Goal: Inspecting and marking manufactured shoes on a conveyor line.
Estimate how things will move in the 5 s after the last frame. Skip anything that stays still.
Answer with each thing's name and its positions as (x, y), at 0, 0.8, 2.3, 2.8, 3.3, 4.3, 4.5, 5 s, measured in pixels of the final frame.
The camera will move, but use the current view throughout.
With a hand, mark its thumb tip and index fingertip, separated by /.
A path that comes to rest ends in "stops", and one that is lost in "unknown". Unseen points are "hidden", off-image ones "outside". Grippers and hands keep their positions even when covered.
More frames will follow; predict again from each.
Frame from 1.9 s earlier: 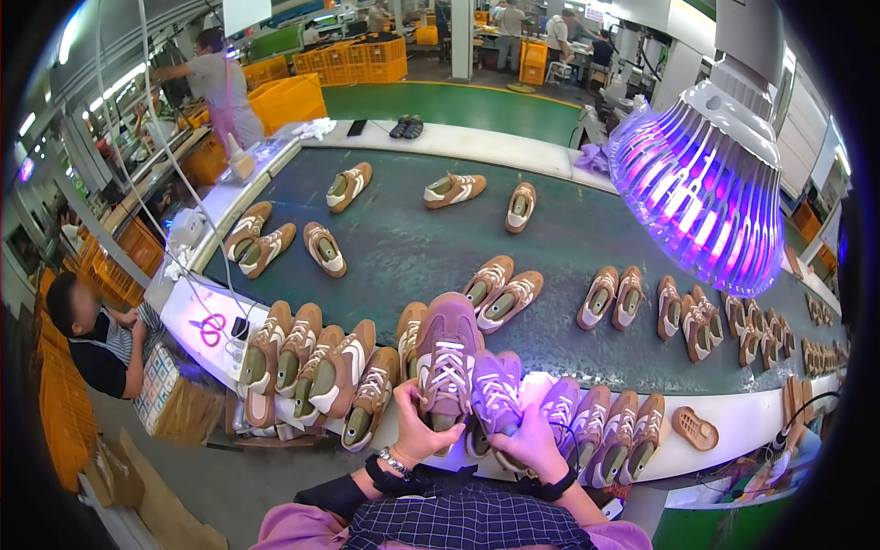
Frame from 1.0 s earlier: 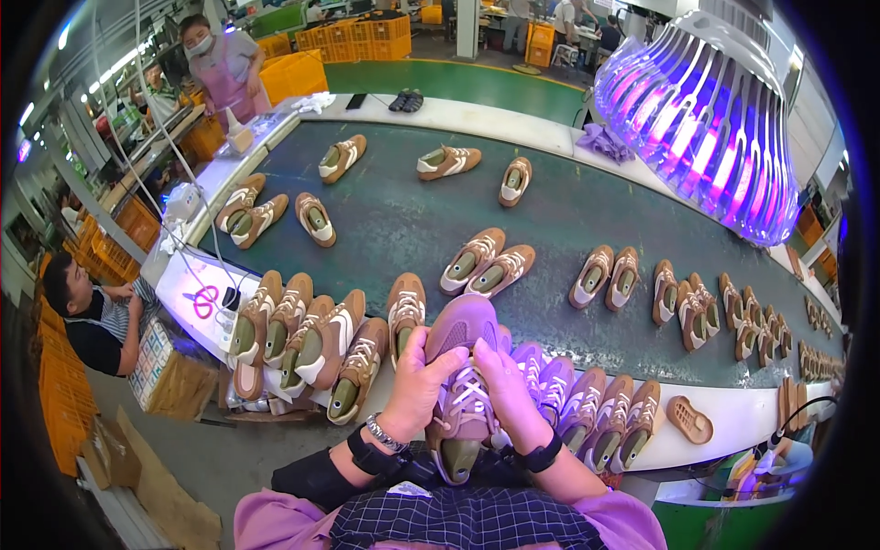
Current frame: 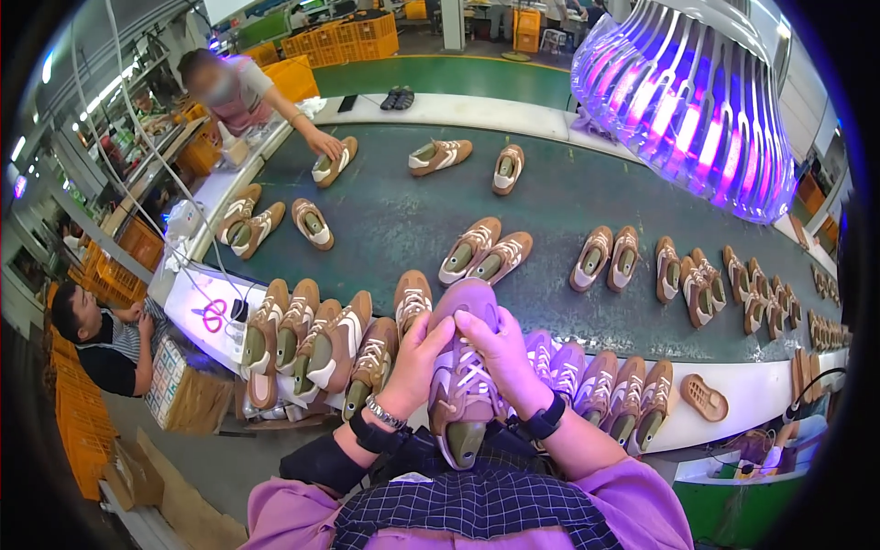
brown sneaker with white laces: (465, 371) (458, 367) (448, 363) (454, 370) (453, 371) (463, 338) (457, 328) (421, 305)
brown sneaker with white laces: hidden hidden (528, 380) (528, 378) (526, 383) (532, 343) (543, 332) (553, 321)
left hand: (447, 327)/(453, 318) (442, 318)/(451, 305) (420, 355)/(462, 360) (433, 361)/(462, 360) (435, 363)/(462, 364) (418, 324)/(467, 321) (434, 309)/(463, 307) (397, 296)/(418, 289)
right hand: (460, 319)/(465, 312) (479, 323)/(468, 318) (527, 393)/(560, 382) (514, 406)/(549, 404) (511, 412)/(546, 399) (555, 375)/(527, 352) (562, 345)/(534, 326) (561, 324)/(552, 307)

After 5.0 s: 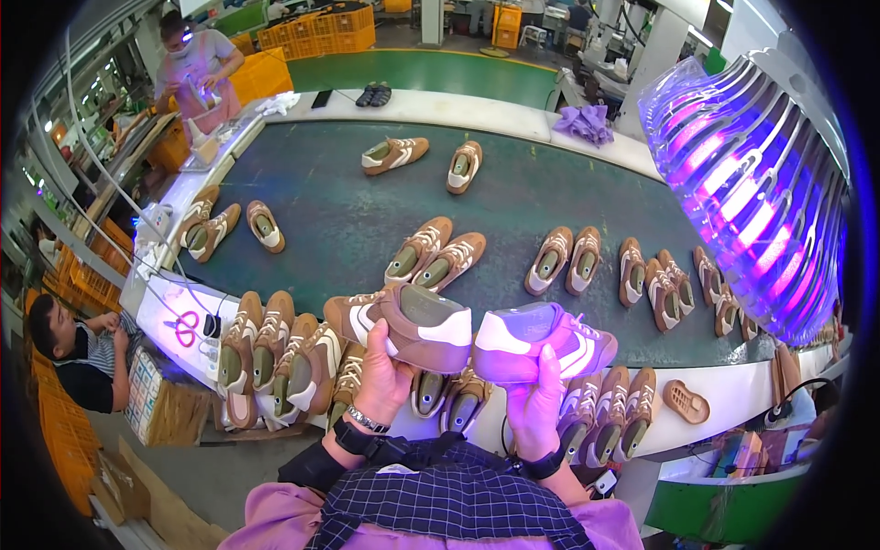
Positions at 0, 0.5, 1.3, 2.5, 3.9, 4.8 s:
brown sneaker with white laces: (406, 327) (406, 326) (404, 328) (404, 319) (278, 357) (279, 354)
brown sneaker with white laces: (542, 344) (542, 344) (537, 345) (535, 335) (526, 387) (526, 379)
left hand: (381, 319)/(401, 309) (383, 320)/(406, 312) (382, 323)/(404, 317) (385, 309)/(404, 303) (254, 356)/(258, 358) (383, 354)/(376, 339)
right hand: (551, 350)/(541, 329) (550, 349)/(531, 337) (542, 348)/(523, 345) (542, 339)/(524, 329) (539, 402)/(523, 384) (538, 411)/(521, 377)

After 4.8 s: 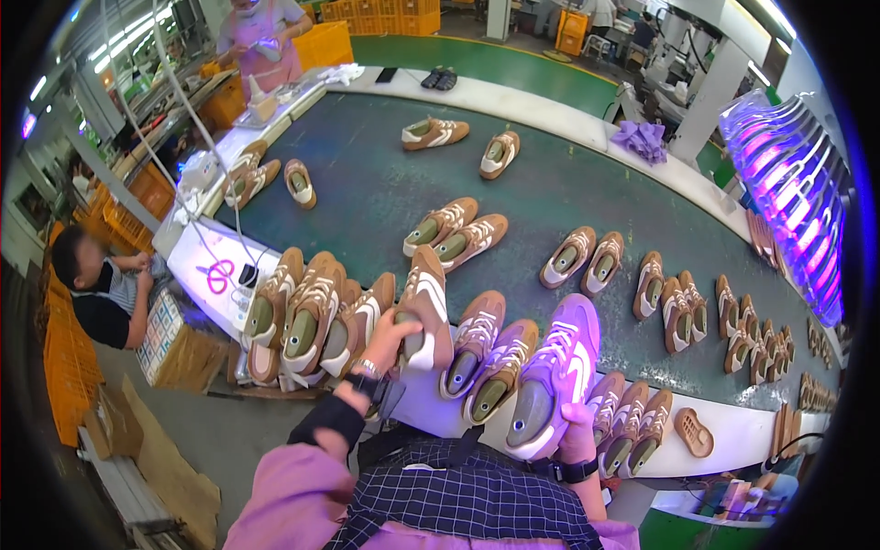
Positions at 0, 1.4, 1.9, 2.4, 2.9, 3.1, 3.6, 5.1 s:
brown sneaker with white laces: (555, 374) (594, 331) (588, 341) (589, 342) (588, 344) (584, 350) (611, 389) (584, 378)
brown sneaker with white laces: (425, 309) (473, 310) (456, 308) (457, 309) (457, 310) (456, 319) (445, 333) (493, 362)
left hand: (420, 329)/(414, 313) (454, 305)/(478, 293) (440, 300)/(452, 288) (445, 305)/(453, 293) (445, 306)/(453, 295) (441, 311)/(451, 301) (427, 355)/(427, 344) (474, 350)/(500, 348)
right hand: (562, 407)/(550, 372) (610, 343)/(595, 313) (598, 347)/(584, 327) (596, 349)/(580, 333) (594, 351)/(575, 335) (592, 355)/(580, 335) (626, 398)/(611, 372) (600, 394)/(576, 361)

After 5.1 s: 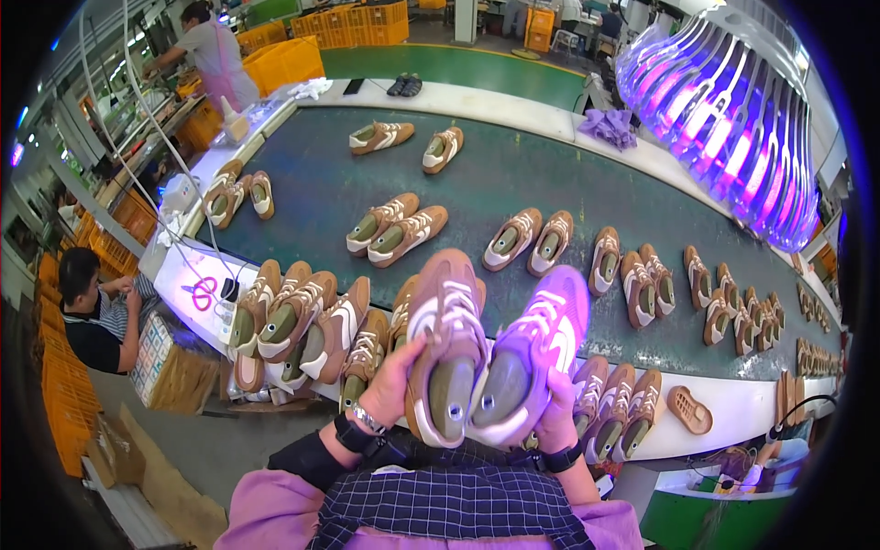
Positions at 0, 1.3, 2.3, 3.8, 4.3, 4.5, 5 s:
brown sneaker with white laces: (532, 355) (550, 332) (563, 340) (459, 137) stops
brown sneaker with white laces: (445, 346) (422, 300) (417, 306) (319, 202) stops
brown sneaker with white laces: (382, 223) (382, 223) (382, 223) (368, 211) (405, 232) (395, 220) (422, 285)
brown sneaker with white laces: (512, 238) (512, 238) (512, 238) (512, 238) (500, 238) (505, 239) (525, 323)
left hand: (420, 334)/(450, 333) (410, 296)/(421, 287) (413, 305)/(419, 290) (367, 246)/(359, 229) (422, 260)/(404, 247) (396, 238)/(394, 229) (407, 356)/(416, 297)
right hand: (552, 370)/(530, 340) (565, 334)/(547, 316) (564, 345)/(552, 331) (463, 242)/(471, 242) (501, 240)/(508, 240) (516, 248)/(513, 244) (541, 373)/(530, 326)

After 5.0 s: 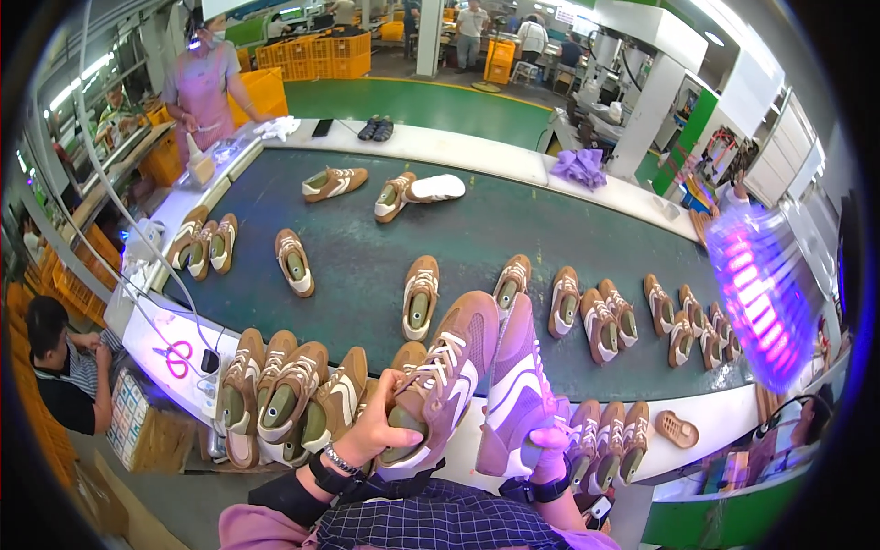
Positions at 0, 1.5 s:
brown sneaker with white laces: (517, 389) (566, 390)
left hand: (419, 436)/(417, 377) (406, 378)/(418, 362)
right hand: (537, 433)/(520, 389) (586, 394)/(574, 375)

